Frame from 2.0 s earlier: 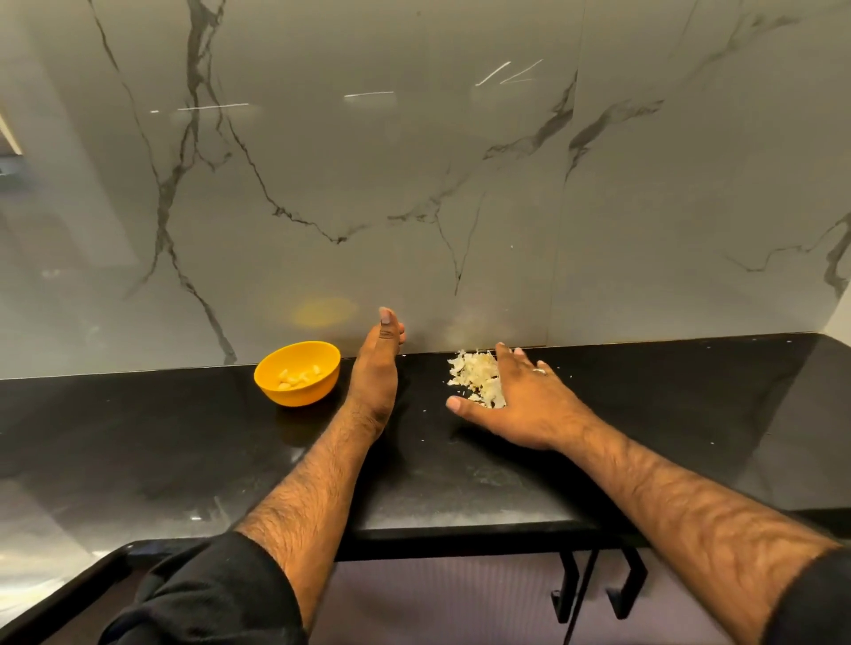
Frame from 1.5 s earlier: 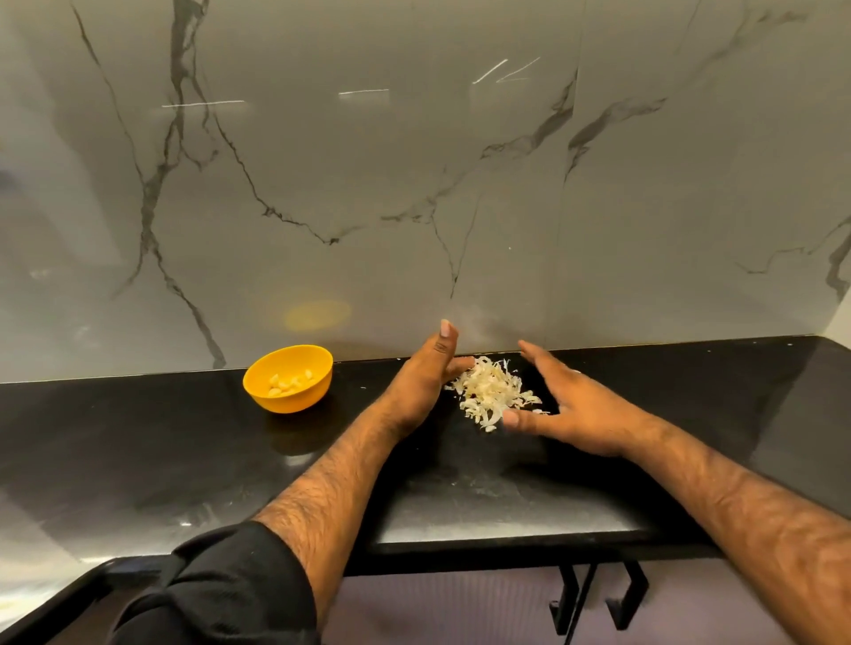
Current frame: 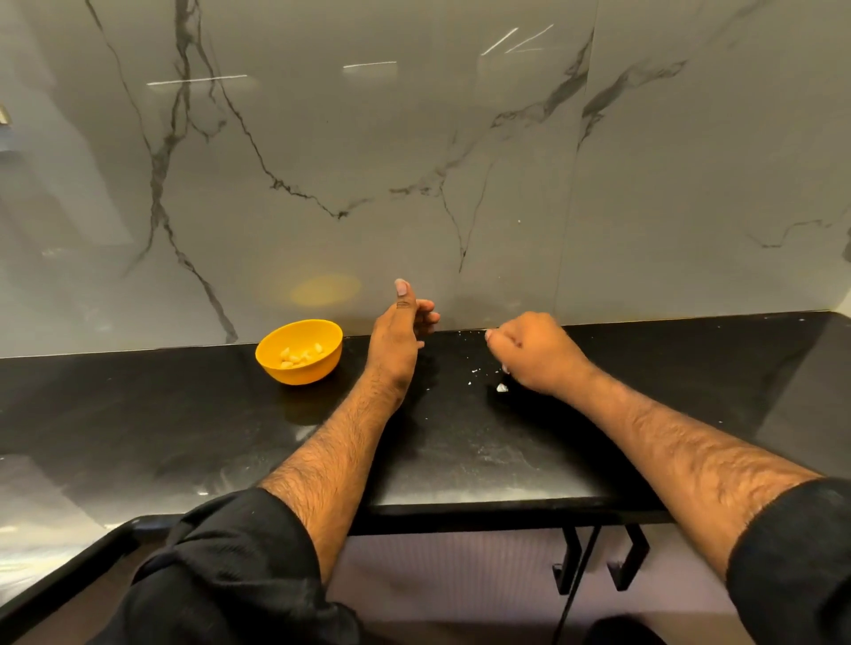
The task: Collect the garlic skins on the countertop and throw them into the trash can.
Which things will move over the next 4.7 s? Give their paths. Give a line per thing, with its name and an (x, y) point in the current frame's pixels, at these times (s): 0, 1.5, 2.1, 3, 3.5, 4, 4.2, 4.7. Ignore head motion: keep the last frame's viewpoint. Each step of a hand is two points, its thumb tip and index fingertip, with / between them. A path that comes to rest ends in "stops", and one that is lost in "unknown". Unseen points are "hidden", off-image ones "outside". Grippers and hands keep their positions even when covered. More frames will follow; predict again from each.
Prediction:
large handful of garlic skins: (504, 370) outside outside outside outside outside outside outside
left hand: (399, 281)/(436, 307) outside outside outside outside outside outside outside
right hand: (490, 330)/(519, 358) outside outside outside outside outside outside outside

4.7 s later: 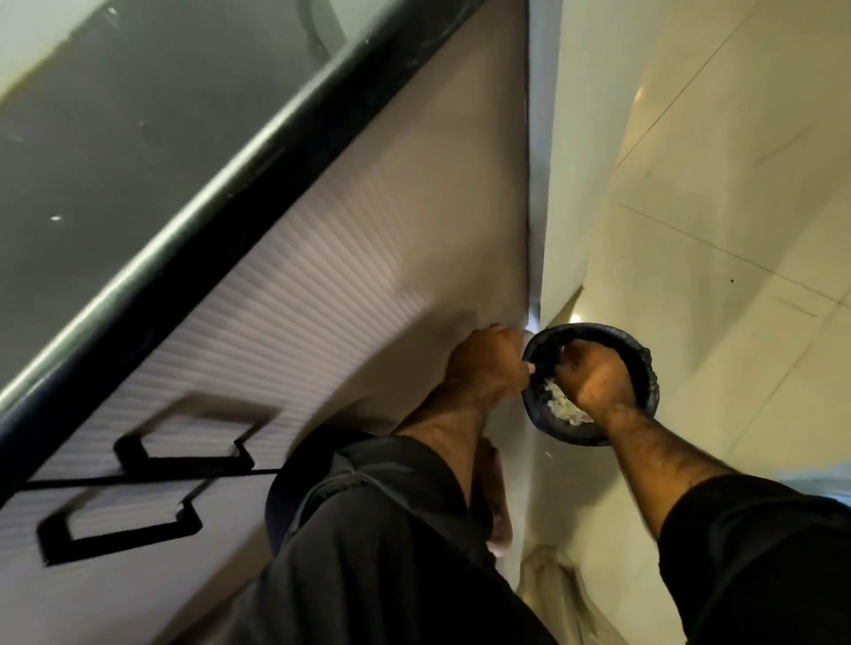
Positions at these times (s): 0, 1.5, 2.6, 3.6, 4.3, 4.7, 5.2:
left hand: (534, 361)/(519, 341) outside outside outside outside outside outside
right hand: (556, 362)/(555, 361) outside outside outside outside outside outside

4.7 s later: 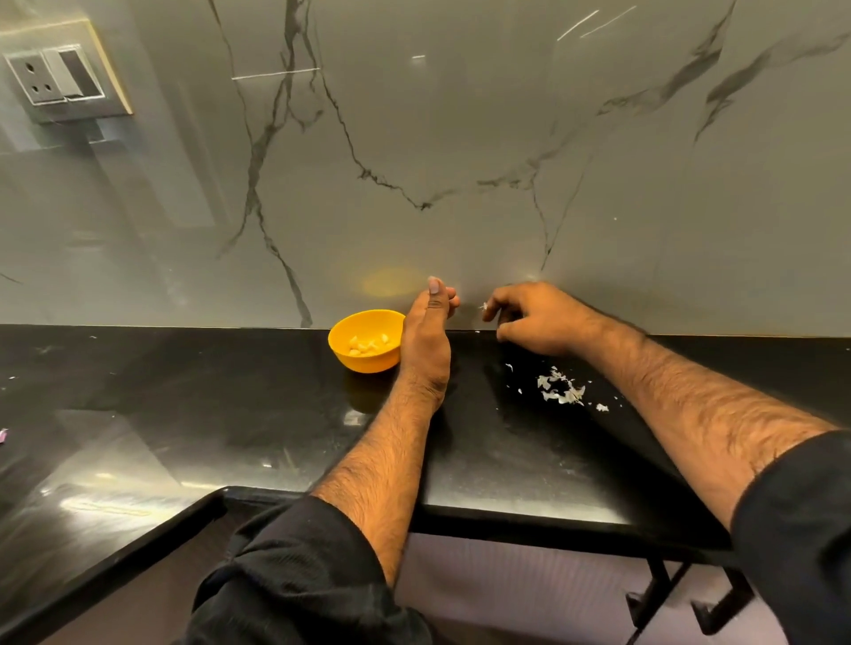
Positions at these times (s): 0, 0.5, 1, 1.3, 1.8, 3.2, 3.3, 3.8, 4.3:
small bunch of garlic skin scraps: (561, 388) (561, 388) (561, 388) (552, 378) hidden hidden hidden hidden (798, 462)
left hand: (434, 280)/(461, 292) (440, 280)/(466, 293) (447, 278)/(472, 296) (449, 278)/(474, 294) (455, 282)/(479, 297) (484, 288)/(498, 309) (487, 288)/(501, 310) (509, 296)/(521, 318) (698, 342)/(693, 361)
right hand: (494, 332)/(488, 327) (503, 345)/(478, 328) (524, 357)/(504, 348) (524, 381)/(530, 387) (548, 361)/(568, 354) (534, 394)/(514, 378) (543, 398)/(520, 381) (600, 408)/(563, 403) (827, 484)/(789, 469)

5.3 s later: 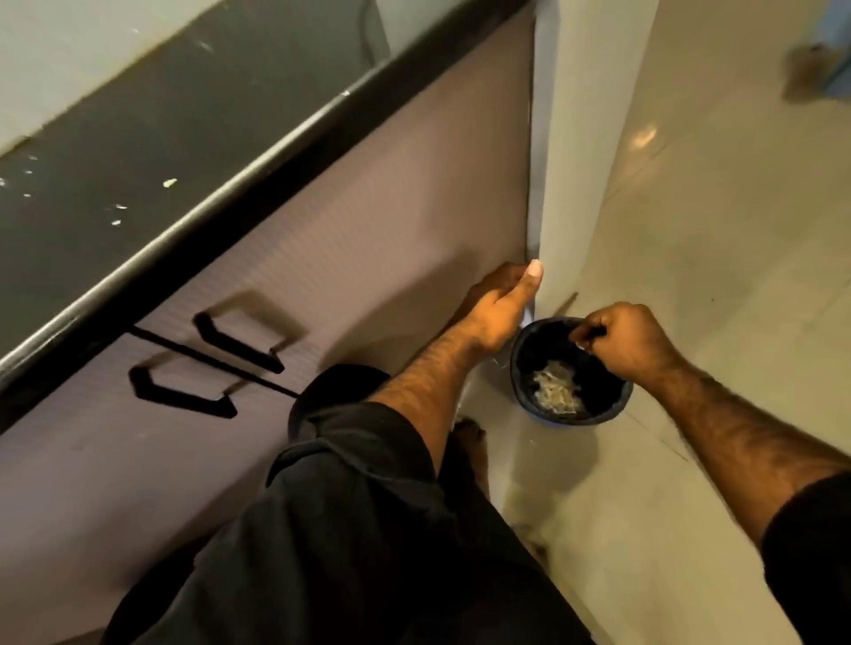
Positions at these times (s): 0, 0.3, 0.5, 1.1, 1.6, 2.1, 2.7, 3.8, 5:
small bunch of garlic skin scraps: (584, 346) (562, 360) hidden hidden hidden hidden hidden hidden hidden
left hand: (537, 261)/(543, 293) (527, 279)/(522, 309) (520, 290)/(513, 317) (529, 295)/(523, 319) (526, 296)/(517, 320) (520, 301)/(500, 303) (192, 236)/(170, 206) outside (521, 302)/(518, 287)
right hand: (586, 346)/(574, 341) (559, 368)/(557, 356) (559, 352)/(565, 352) (548, 393)/(553, 368) (543, 390)/(547, 377) (535, 340)/(535, 336) (278, 155)/(291, 126) outside (603, 360)/(591, 355)

